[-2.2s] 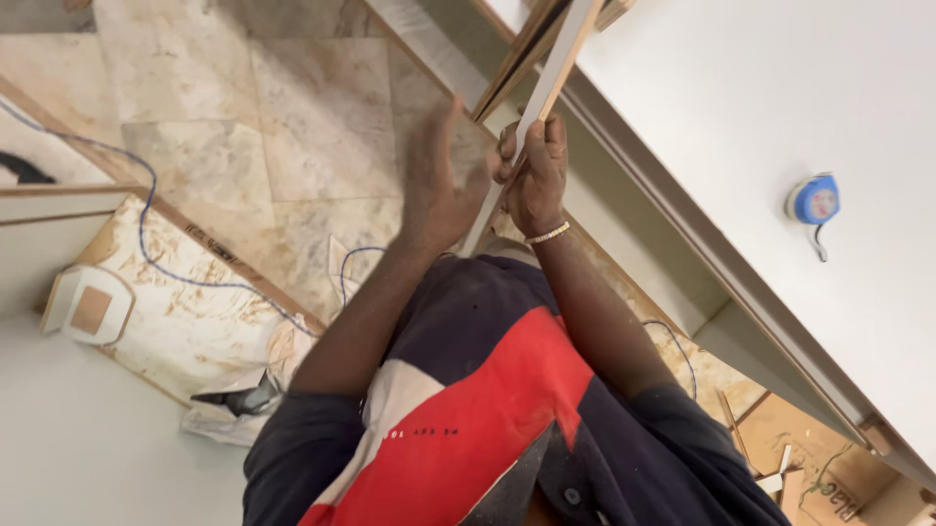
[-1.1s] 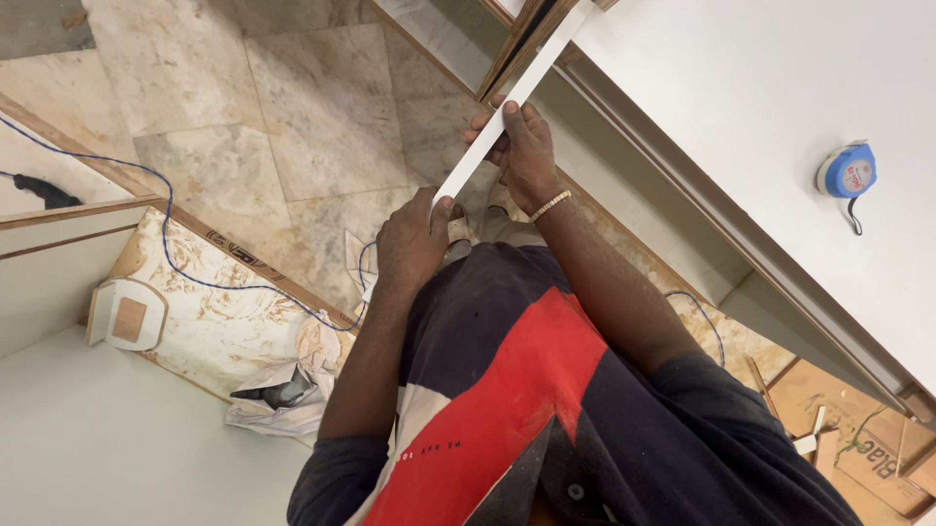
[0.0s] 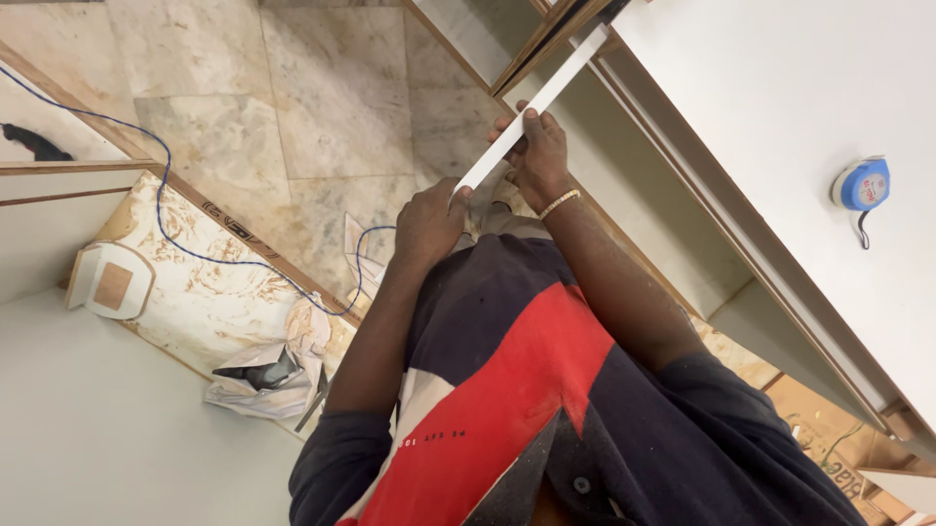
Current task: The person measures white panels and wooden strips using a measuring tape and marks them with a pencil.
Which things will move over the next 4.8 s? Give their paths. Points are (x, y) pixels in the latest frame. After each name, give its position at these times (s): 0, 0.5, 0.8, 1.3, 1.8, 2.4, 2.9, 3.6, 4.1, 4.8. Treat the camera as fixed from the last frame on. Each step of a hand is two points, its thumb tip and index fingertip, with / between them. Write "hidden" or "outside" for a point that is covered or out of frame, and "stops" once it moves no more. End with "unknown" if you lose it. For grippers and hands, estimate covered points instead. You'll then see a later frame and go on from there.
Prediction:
wooden strip with white laminate face: (525, 117) (506, 124) (515, 115) (524, 102) (536, 86) (527, 113) (727, 74) outside outside outside
left hand: (468, 189)/(463, 189) (470, 185)/(467, 145) (464, 195)/(474, 143) (472, 180)/(483, 128) (491, 149)/(501, 100) (454, 234)/(434, 212) (619, 186)/(608, 157) (671, 103)/(652, 79) (605, 93)/(591, 80) (615, 60)/(606, 73)
right hand: (533, 108)/(517, 104) (556, 72)/(526, 69) (568, 63)/(534, 51) (576, 58)/(537, 49) (534, 75)/(515, 84) (472, 176)/(471, 171) (641, 130)/(668, 102) (716, 28)/outside outside outside

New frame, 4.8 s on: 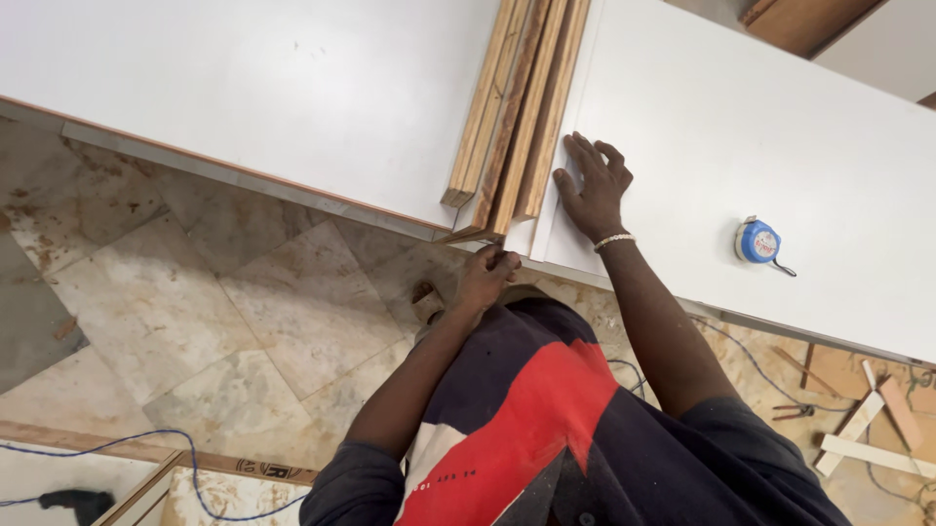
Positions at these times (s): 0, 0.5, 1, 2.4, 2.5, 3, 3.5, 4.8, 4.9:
wooden strip with white laminate face: (567, 117) (571, 110) (564, 124) (563, 130) (563, 130) (563, 130) (563, 130) (579, 319) (586, 333)
left hand: (518, 253)/(517, 256) (504, 263)/(494, 255) (504, 265)/(494, 255) (508, 268)/(500, 262) (506, 266)/(495, 257) (504, 258)/(499, 251) (514, 257)/(517, 240) (546, 354)/(548, 330) (552, 387)/(553, 365)
right hand: (558, 175)/(568, 140) outside outside unknown

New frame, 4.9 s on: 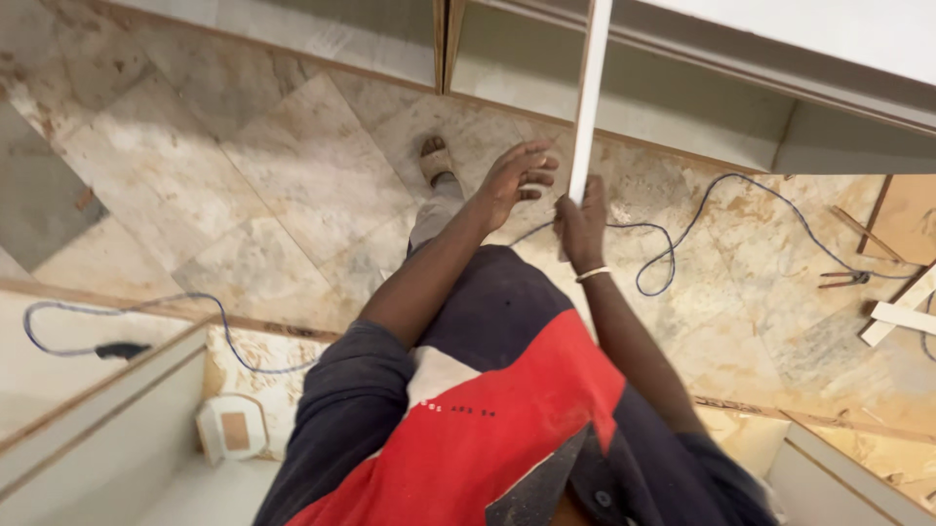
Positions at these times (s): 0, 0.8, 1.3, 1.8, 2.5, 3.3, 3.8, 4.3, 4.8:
wooden strip with white laminate face: (588, 102) (532, 175) (532, 129) (557, 110) outside outside outside outside outside
left hand: (542, 155)/(548, 144) (541, 193)/(541, 184) (514, 97)/(513, 75) (535, 76)/(536, 61) outside outside outside outside outside
right hand: (563, 197)/(573, 184) (543, 293)/(549, 292) (543, 254)/(549, 257) (558, 227)/(564, 230) (734, 8)/outside outside outside outside outside

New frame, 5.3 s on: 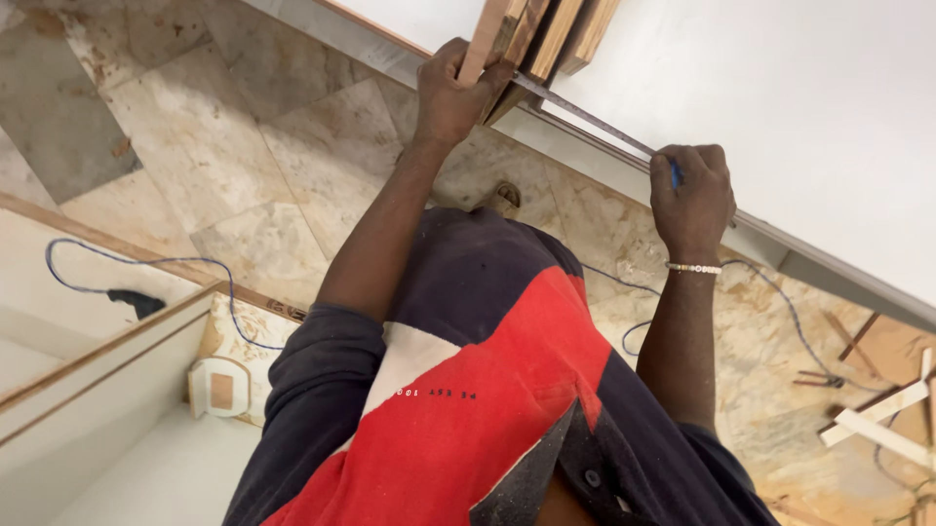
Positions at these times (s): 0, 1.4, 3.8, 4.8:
wooden strip with white laminate face: (480, 51) outside outside outside
blue tape measure: (671, 172) outside hidden outside
left hand: (508, 69)/(494, 63) outside unknown
right hand: (657, 159)/(660, 161) outside (440, 28)/(494, 41) outside

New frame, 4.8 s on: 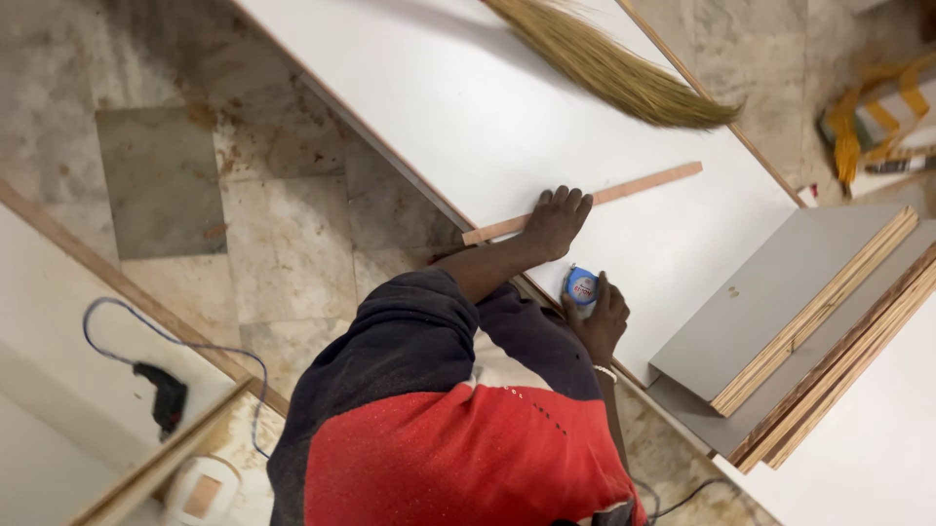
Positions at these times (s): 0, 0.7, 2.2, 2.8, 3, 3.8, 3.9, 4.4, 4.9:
wooden strip with white laminate face: (588, 202) (595, 271) (458, 125) (448, 63) (448, 63) (448, 63) (448, 63) (463, 53) (454, 52)
blue tape measure: (582, 286) (622, 292) (622, 305) stops
grass broom with red handle: (541, 32) (541, 32) (541, 32) outside outside hidden hidden hidden hidden
left hand: (565, 230)/(583, 200) (563, 299)/(562, 280) (396, 179)/(397, 164) outside outside outside outside outside outside
right hand: (566, 298)/(603, 275) (596, 295)/(640, 292) (456, 232)/(483, 218) (454, 163)/(472, 148) (390, 80)/(419, 66) outside unknown

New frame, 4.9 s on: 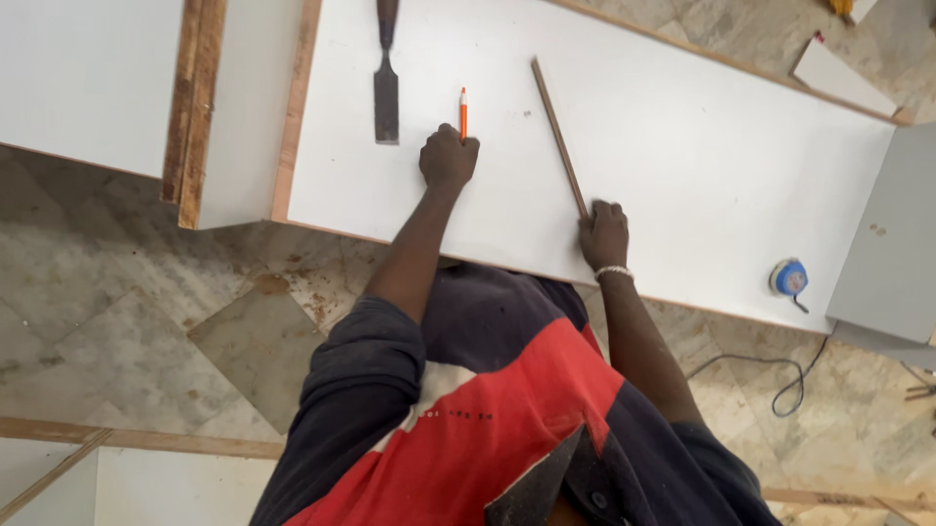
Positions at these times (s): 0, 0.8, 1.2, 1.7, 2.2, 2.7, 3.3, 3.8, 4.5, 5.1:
wooden strip with white laminate face: (567, 168) (476, 149) (393, 174) (306, 149) (291, 215) (296, 119) (287, 118) (290, 129) (306, 148) (307, 132)
orange pencil: (464, 120) (450, 158) (362, 204) (263, 255) (244, 220) (246, 238) (244, 236) (250, 221) (252, 253) (255, 229)
left hand: (469, 144)/(456, 146) (460, 171)/(468, 179) (410, 217)/(387, 218) (308, 253)/(287, 263) (289, 225)/(267, 226) (299, 239)/(277, 245) (284, 233)/(277, 237) (292, 212)/(282, 224) (309, 242)/(284, 248) (305, 231)/(279, 232)
right hand: (582, 216)/(591, 201) (493, 204)/(500, 172) (414, 218)/(403, 194) (324, 203)/(327, 180) (301, 213)/(297, 187) (314, 200)/(295, 160) (313, 169)/(295, 122) (341, 238)/(313, 198) (312, 190)/(327, 160) (317, 168)/(341, 122)

